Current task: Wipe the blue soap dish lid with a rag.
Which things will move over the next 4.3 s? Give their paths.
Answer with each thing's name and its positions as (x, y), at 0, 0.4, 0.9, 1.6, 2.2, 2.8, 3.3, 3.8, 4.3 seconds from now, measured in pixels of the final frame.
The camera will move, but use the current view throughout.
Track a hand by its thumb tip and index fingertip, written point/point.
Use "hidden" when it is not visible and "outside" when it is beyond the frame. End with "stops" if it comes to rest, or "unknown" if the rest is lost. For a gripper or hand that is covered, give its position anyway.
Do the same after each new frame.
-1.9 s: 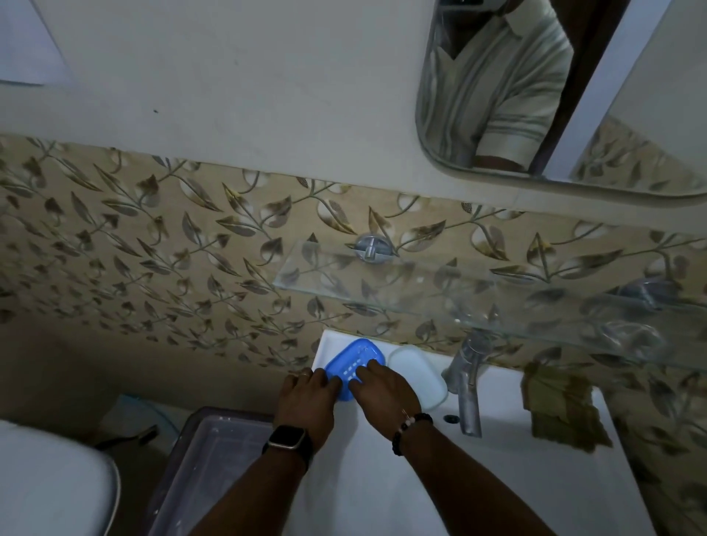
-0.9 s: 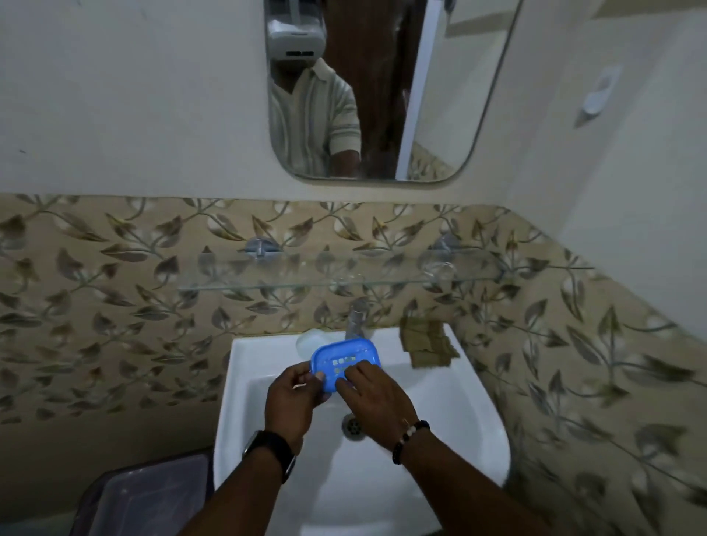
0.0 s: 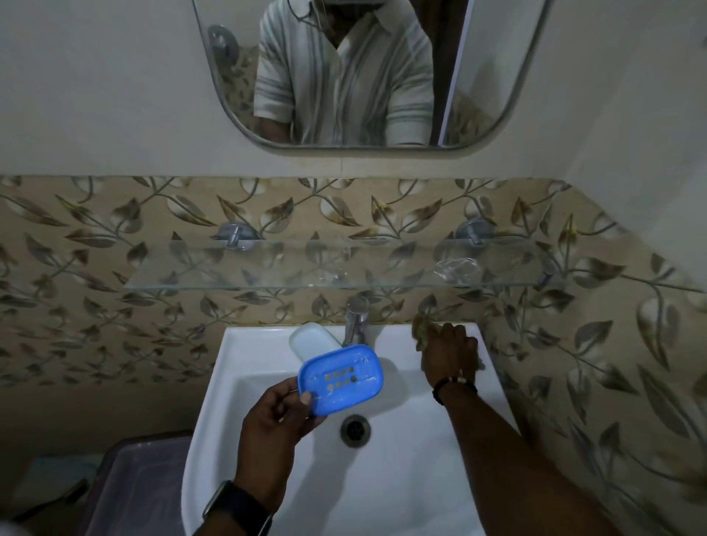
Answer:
blue soap dish lid: (340, 379) (343, 376) (326, 375) (315, 385) (327, 378) (325, 373) (338, 389) (326, 369) (321, 369)
olive green rag: (426, 332) (431, 343) (317, 373) (331, 404) (333, 358) (357, 440) (362, 373) (328, 466) (341, 455)
left hand: (308, 397)/(307, 386) (308, 393)/(309, 382) (308, 390)/(311, 374) (280, 392)/(281, 376) (294, 385)/(298, 366) (288, 379)/(290, 362) (305, 396)/(305, 379) (299, 393)/(301, 373) (291, 389)/(294, 367)
right hand: (438, 357)/(432, 346) (446, 360)/(442, 353) (333, 392)/(317, 361) (353, 412)/(339, 397) (360, 370)/(352, 346) (350, 389)/(353, 392) (382, 404)/(384, 390) (321, 416)/(317, 416) (334, 413)/(316, 410)

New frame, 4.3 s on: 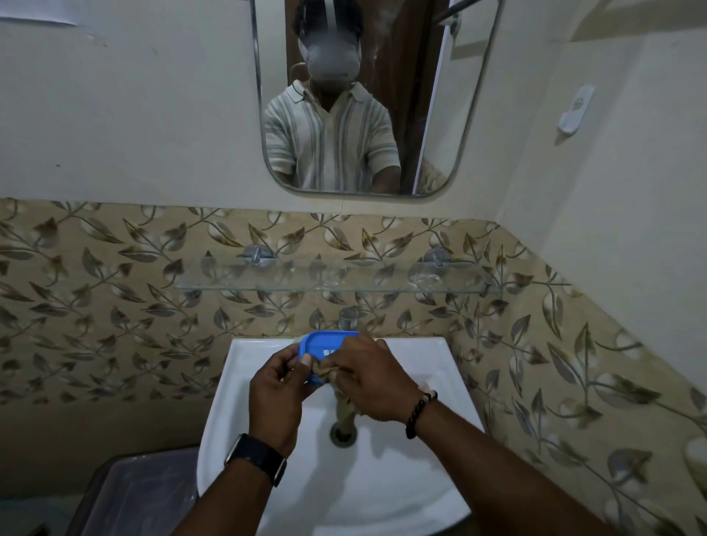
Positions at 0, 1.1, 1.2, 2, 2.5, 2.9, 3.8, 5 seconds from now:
blue soap dish lid: (327, 346) (328, 357) (323, 363) (353, 353) (358, 375) (351, 332) (360, 342) (340, 337)
olive green rag: (344, 402) (316, 379) (340, 374) (383, 356) (371, 333) (376, 379) (345, 369) (340, 370)
left hand: (306, 359)/(306, 346) (307, 365)/(314, 361) (296, 364)/(302, 360) (330, 370)/(351, 371) (345, 347)/(343, 353) (326, 348)/(335, 348) (319, 354)/(333, 357) (308, 337)/(314, 334)
right hand: (339, 370)/(325, 371) (346, 372)/(330, 367) (366, 366)/(348, 361) (392, 324)/(372, 319) (369, 324)/(355, 321) (395, 323)/(370, 327) (353, 386)/(333, 367) (350, 380)/(334, 366)

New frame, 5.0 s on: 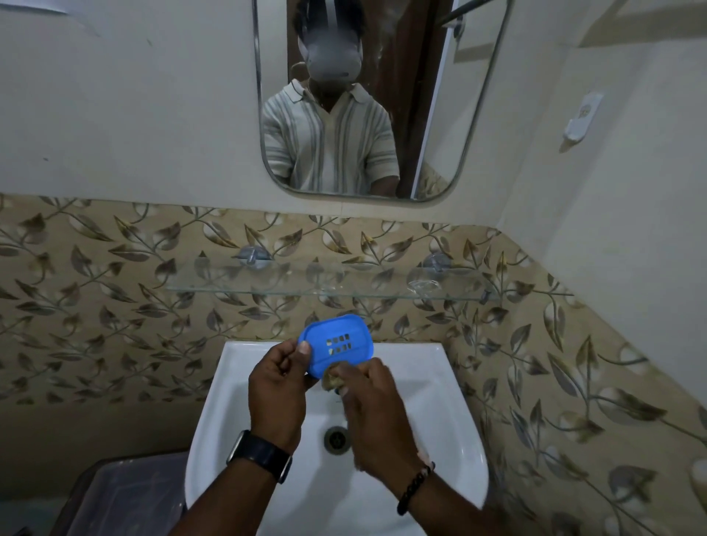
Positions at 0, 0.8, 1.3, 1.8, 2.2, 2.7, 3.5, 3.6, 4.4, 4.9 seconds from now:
blue soap dish lid: (337, 345) (364, 368) (341, 377) (312, 373) (302, 368) (300, 367) (289, 374) (289, 376) (310, 373) (324, 367)
olive green rag: (336, 379) (410, 411) (379, 430) (356, 421) (347, 413) (348, 409) (357, 406) (363, 402) (421, 366) (421, 360)
left hand: (304, 344)/(310, 340) (322, 392)/(346, 383) (303, 388)/(313, 389) (278, 384)/(288, 381) (270, 380)/(279, 376) (268, 379)/(280, 373) (259, 385)/(269, 379) (259, 388)/(269, 382) (281, 386)/(291, 379) (292, 378)/(302, 372)
right hand: (346, 390)/(330, 374) (397, 358)/(390, 369) (375, 384)/(365, 397) (343, 380)/(344, 387) (336, 374)/(339, 381) (335, 374)/(339, 374) (350, 382)/(345, 380) (359, 380)/(353, 377) (426, 353)/(419, 343) (416, 364)/(408, 344)

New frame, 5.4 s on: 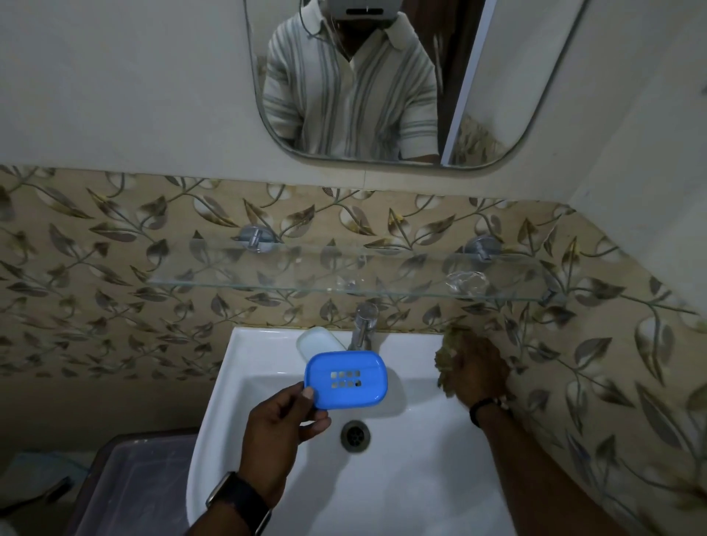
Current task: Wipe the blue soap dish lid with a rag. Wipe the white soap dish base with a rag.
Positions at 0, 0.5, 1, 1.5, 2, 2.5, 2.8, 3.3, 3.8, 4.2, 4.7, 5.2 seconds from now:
blue soap dish lid: (346, 379) (318, 349) (258, 338) (265, 345) (263, 349) stops
white soap dish base: (318, 343) (318, 343) (318, 343) (318, 343) (318, 343) (318, 343) (312, 343) (296, 357) (312, 388) (324, 405) (341, 404) (371, 384)
olive green rag: (450, 359) (456, 359) (456, 359) (456, 359) (456, 359) (456, 359) (456, 359) (456, 359) (456, 359) (456, 359) (456, 359) (454, 344)
left hand: (308, 391)/(320, 383) (278, 374)/(289, 364) (216, 362)/(209, 347) (248, 367)/(237, 361) (256, 371)/(235, 364) (298, 367)/(297, 361) (306, 371)/(304, 362) (278, 360)/(285, 367) (288, 380)/(286, 382) (320, 391)/(307, 378) (339, 397)/(328, 392) (335, 382)/(351, 387)
right hand: (457, 356)/(463, 336) (352, 338)/(353, 326) (281, 333)/(285, 314) (265, 350)/(281, 328) (280, 357)/(287, 332) (313, 373)/(322, 372) (322, 370)/(321, 372) (325, 408)/(313, 405) (323, 419)/(321, 432) (331, 439)/(328, 451) (356, 441)/(347, 450) (458, 393)/(447, 365)

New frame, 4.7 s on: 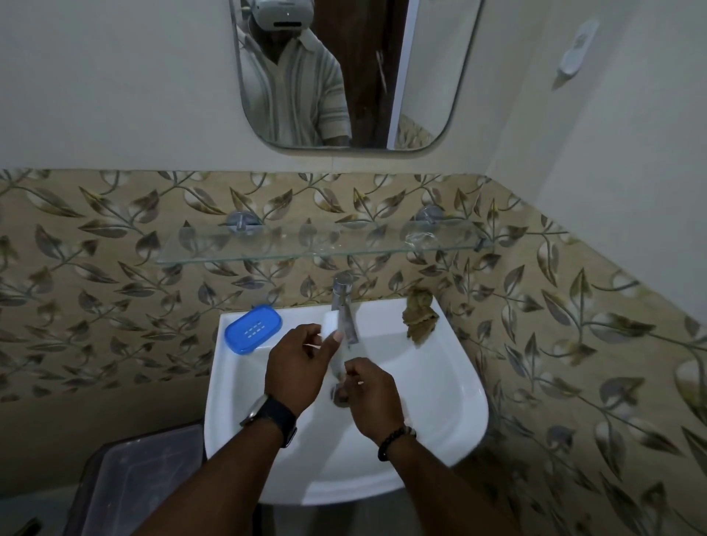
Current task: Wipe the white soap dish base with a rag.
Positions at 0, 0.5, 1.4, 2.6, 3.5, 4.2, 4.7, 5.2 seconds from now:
white soap dish base: (335, 343) (355, 325) (359, 335) (345, 319) (339, 325) (350, 343) (343, 333) (349, 323)
olive green rag: (419, 315) (415, 303) (413, 320) (327, 327) (346, 328) (363, 338) (336, 315) (361, 321)
left hand: (335, 330)/(323, 336) (328, 325)/(340, 331) (336, 341)/(345, 339) (314, 342)/(325, 336) (318, 323)/(327, 328) (331, 337)/(327, 339) (331, 321)/(339, 328) (336, 307)/(342, 324)
right hand: (350, 372)/(344, 380) (423, 326)/(412, 306) (421, 321)/(417, 316) (334, 337)/(313, 331) (356, 335)/(358, 332) (365, 345)/(364, 334) (355, 334)/(347, 314) (383, 307)/(370, 293)

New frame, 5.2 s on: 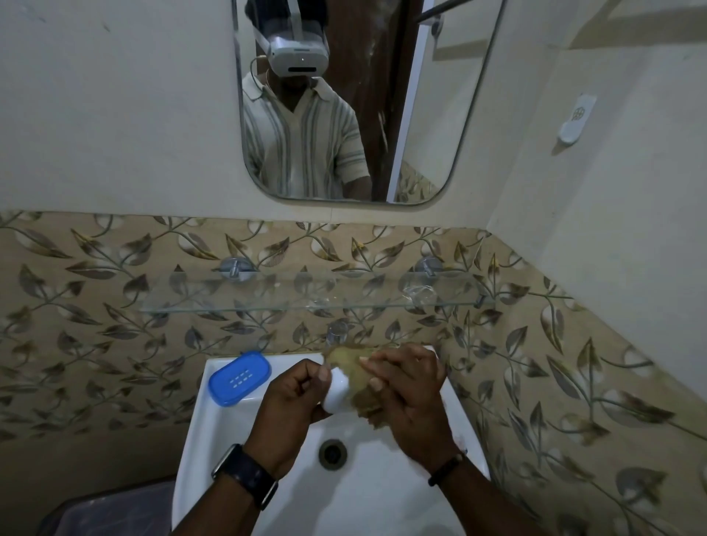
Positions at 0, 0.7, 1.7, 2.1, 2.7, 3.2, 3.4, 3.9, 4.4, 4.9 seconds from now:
white soap dish base: (341, 387) (366, 366) (354, 387) (379, 408) (367, 394) (361, 406) (360, 402) (341, 410) (341, 396) (329, 391)
olive green rag: (356, 376) (385, 377) (362, 372) (397, 417) (402, 376) (361, 391) (366, 390) (369, 435) (404, 420) (370, 445)
left hand: (328, 369)/(333, 390) (351, 392)/(351, 410) (355, 382)/(365, 379) (362, 418)/(361, 411) (342, 399)/(337, 370) (341, 403)/(346, 383) (332, 398)/(343, 382) (322, 402)/(335, 392) (302, 403)/(310, 391) (294, 403)/(301, 395)
right hand: (378, 373)/(364, 356) (387, 370)/(371, 357) (380, 382)/(367, 358) (413, 375)/(383, 387) (401, 389)/(396, 370) (383, 415)/(366, 394) (385, 417)/(379, 400) (372, 397)/(356, 392) (410, 383)/(406, 371) (356, 399)/(353, 402)

